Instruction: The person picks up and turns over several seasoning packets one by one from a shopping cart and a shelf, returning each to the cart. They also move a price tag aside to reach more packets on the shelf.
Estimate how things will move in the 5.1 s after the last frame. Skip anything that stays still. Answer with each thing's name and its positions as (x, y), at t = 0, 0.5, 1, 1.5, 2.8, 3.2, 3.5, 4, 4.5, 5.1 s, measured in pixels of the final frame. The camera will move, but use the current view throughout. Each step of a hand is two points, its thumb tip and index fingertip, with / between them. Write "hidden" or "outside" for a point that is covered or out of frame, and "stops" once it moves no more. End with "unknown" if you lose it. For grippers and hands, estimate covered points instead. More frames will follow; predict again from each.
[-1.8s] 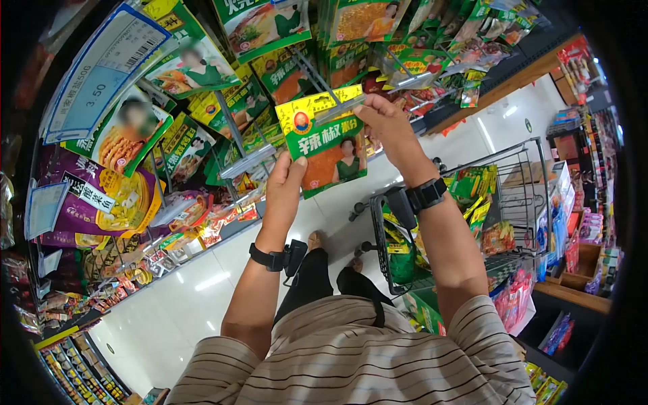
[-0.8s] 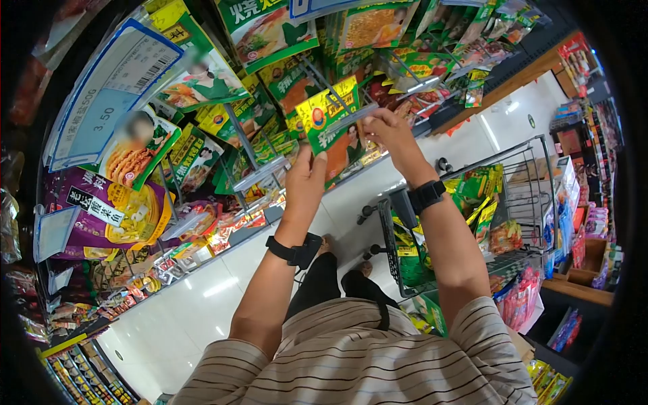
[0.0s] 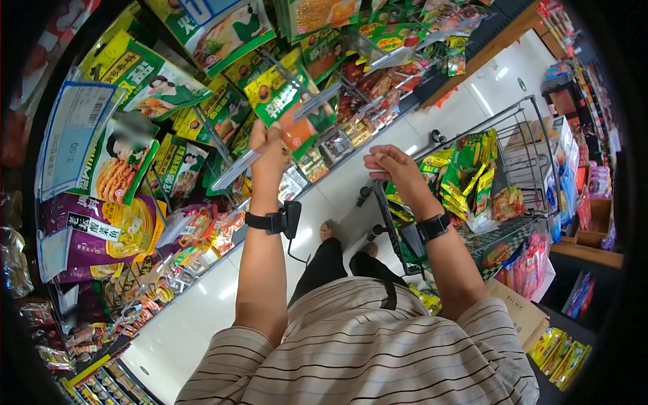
green and yellow chili powder packet: (290, 103) (259, 77) stops
green and yellow stew spice packet with clear window: hidden hidden hidden hidden (470, 150) (480, 159) (510, 176) (399, 254) (370, 302) (367, 300)
left hand: (276, 123)/(279, 130) (255, 109)/(247, 105) (329, 160)/(320, 151) (424, 226)/(417, 215) (410, 261)/(401, 259) (415, 258)/(405, 253) (452, 234)/(444, 206) (391, 277)/(391, 258) (342, 315)/(356, 297) (336, 313)/(351, 296)
right hand: (381, 153)/(372, 153) (418, 183)/(410, 180) (441, 204)/(434, 206) (475, 208)/(467, 210) (450, 145)/(448, 152) (487, 144)/(485, 149) (520, 181)/(513, 183) (479, 261)/(466, 251) (409, 306)/(399, 300) (402, 302)/(396, 300)

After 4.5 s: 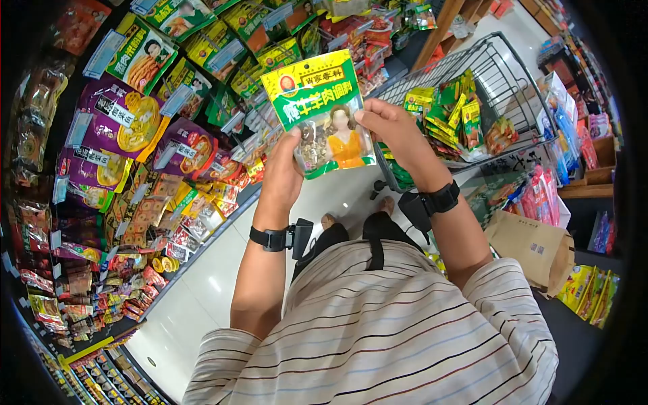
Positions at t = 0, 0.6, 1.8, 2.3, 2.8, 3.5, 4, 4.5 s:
green and yellow stew spice packet with clear window: (319, 114) (320, 124) (311, 156) (291, 164) (285, 143) (265, 128) (264, 129) (273, 140)
left hand: (294, 129)/(310, 121) (291, 138)/(308, 128) (288, 160)/(296, 158) (269, 161)/(276, 159) (264, 148)/(274, 150) (269, 116)/(285, 108) (266, 114)/(281, 108) (276, 128)/(286, 126)
right hand: (359, 115)/(351, 119) (357, 125)/(353, 130) (334, 142)/(332, 152) (307, 149)/(305, 154) (293, 128)/(291, 130) (289, 136)/(284, 132) (290, 124)/(289, 123) (294, 104)/(292, 107)

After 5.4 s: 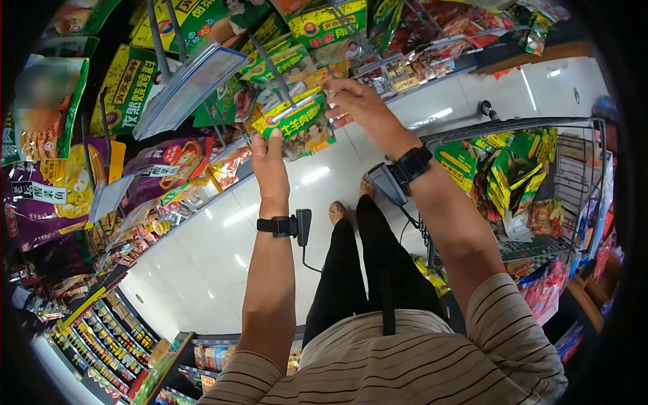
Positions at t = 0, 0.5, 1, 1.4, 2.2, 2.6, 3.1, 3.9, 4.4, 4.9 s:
green and yellow stew spice packet with clear window: (298, 126) (297, 109) (287, 92) (271, 73) (271, 59) stops
green barbecue sauce packet: hidden hidden hidden hidden hidden hidden hidden (448, 240) (442, 230) (438, 227)
left hand: (277, 132)/(276, 128) (271, 110)/(274, 114) (261, 97)/(271, 107) (254, 90)/(258, 88) (308, 221)/(310, 219) (322, 242)/(326, 238) (326, 246)/(329, 231) (451, 266)/(443, 260) (434, 275)/(427, 270) (419, 277)/(414, 272)
right hand: (331, 94)/(325, 91) (320, 78)/(321, 79) (313, 84)/(310, 77) (295, 61)/(279, 71) (338, 130)/(327, 138) (420, 255)/(406, 253) (467, 265)/(456, 262) (458, 238)/(454, 234) (451, 225)/(446, 209) (447, 220)/(435, 206)

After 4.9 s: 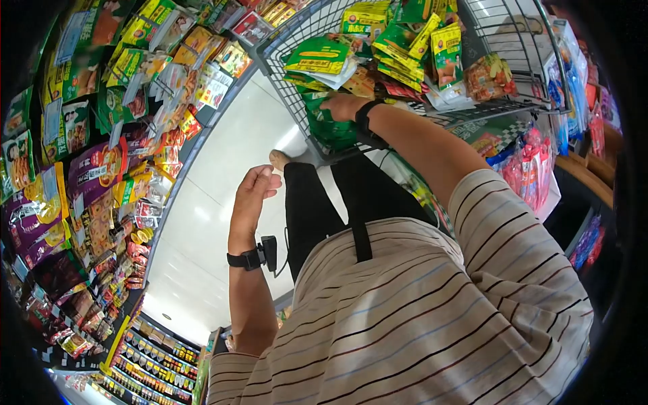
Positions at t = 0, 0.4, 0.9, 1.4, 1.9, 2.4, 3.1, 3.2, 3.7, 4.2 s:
green barbecue sauce packet: (330, 124) (329, 123) (331, 120) (334, 134) (302, 175) (188, 169) (120, 182) (116, 187) (121, 196) (139, 204)
left hand: (268, 168)/(274, 169) (261, 174)/(269, 174) (254, 175)/(263, 175) (231, 172)/(242, 169) (257, 184)/(249, 140) (187, 154)/(196, 134) (111, 202)/(116, 175) (110, 205)/(114, 178) (119, 209)/(123, 185) (136, 212)/(143, 196)
right hand: (335, 113)/(320, 105) (324, 110)/(319, 105) (328, 106)/(325, 106) (339, 117)/(339, 122) (336, 157)/(335, 158) (114, 140)/(124, 122) (146, 170)/(149, 157) (140, 176)/(144, 167) (131, 194)/(130, 178) (143, 198)/(143, 189)

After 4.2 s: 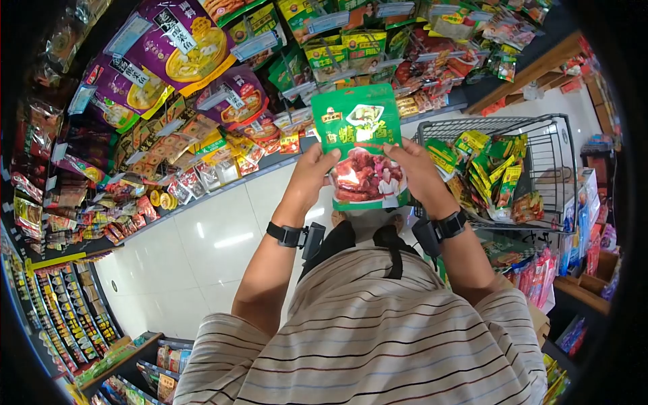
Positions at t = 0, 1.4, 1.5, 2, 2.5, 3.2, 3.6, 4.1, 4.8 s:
green barbecue sauce packet: (360, 147) (354, 132) (345, 129) (340, 134) (365, 141) (408, 152) (426, 155) (422, 151) (412, 153)
left hand: (338, 150)/(340, 147) (351, 154)/(345, 140) (343, 149)/(351, 144) (326, 141)/(336, 138) (340, 142)/(350, 136) (365, 145)/(382, 132) (378, 136)/(396, 122) (373, 122)/(394, 115) (355, 136)/(372, 124)
right hand: (388, 145)/(378, 141) (357, 152)/(354, 149) (345, 160)/(345, 144) (373, 164)/(369, 153) (404, 145)/(397, 136) (448, 162)/(436, 151) (466, 160)/(454, 154) (464, 152)/(450, 147) (449, 148)/(439, 145)

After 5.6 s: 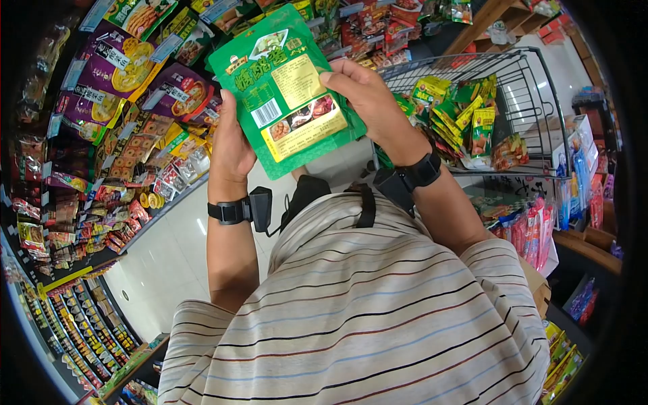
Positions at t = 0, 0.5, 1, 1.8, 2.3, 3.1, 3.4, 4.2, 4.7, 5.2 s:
green barbecue sauce packet: (288, 91) (286, 94) (283, 96) (267, 101) (287, 81) (256, 101) (251, 100) (238, 85) (236, 80) (234, 74)
right hand: (324, 75)/(316, 78) (323, 77)/(314, 81) (318, 80)/(311, 83) (298, 108)/(306, 82) (283, 93)/(278, 100) (267, 86)/(266, 91) (261, 88)/(261, 93) (250, 76)/(250, 80) (248, 66)/(250, 73) (250, 64)/(253, 66)

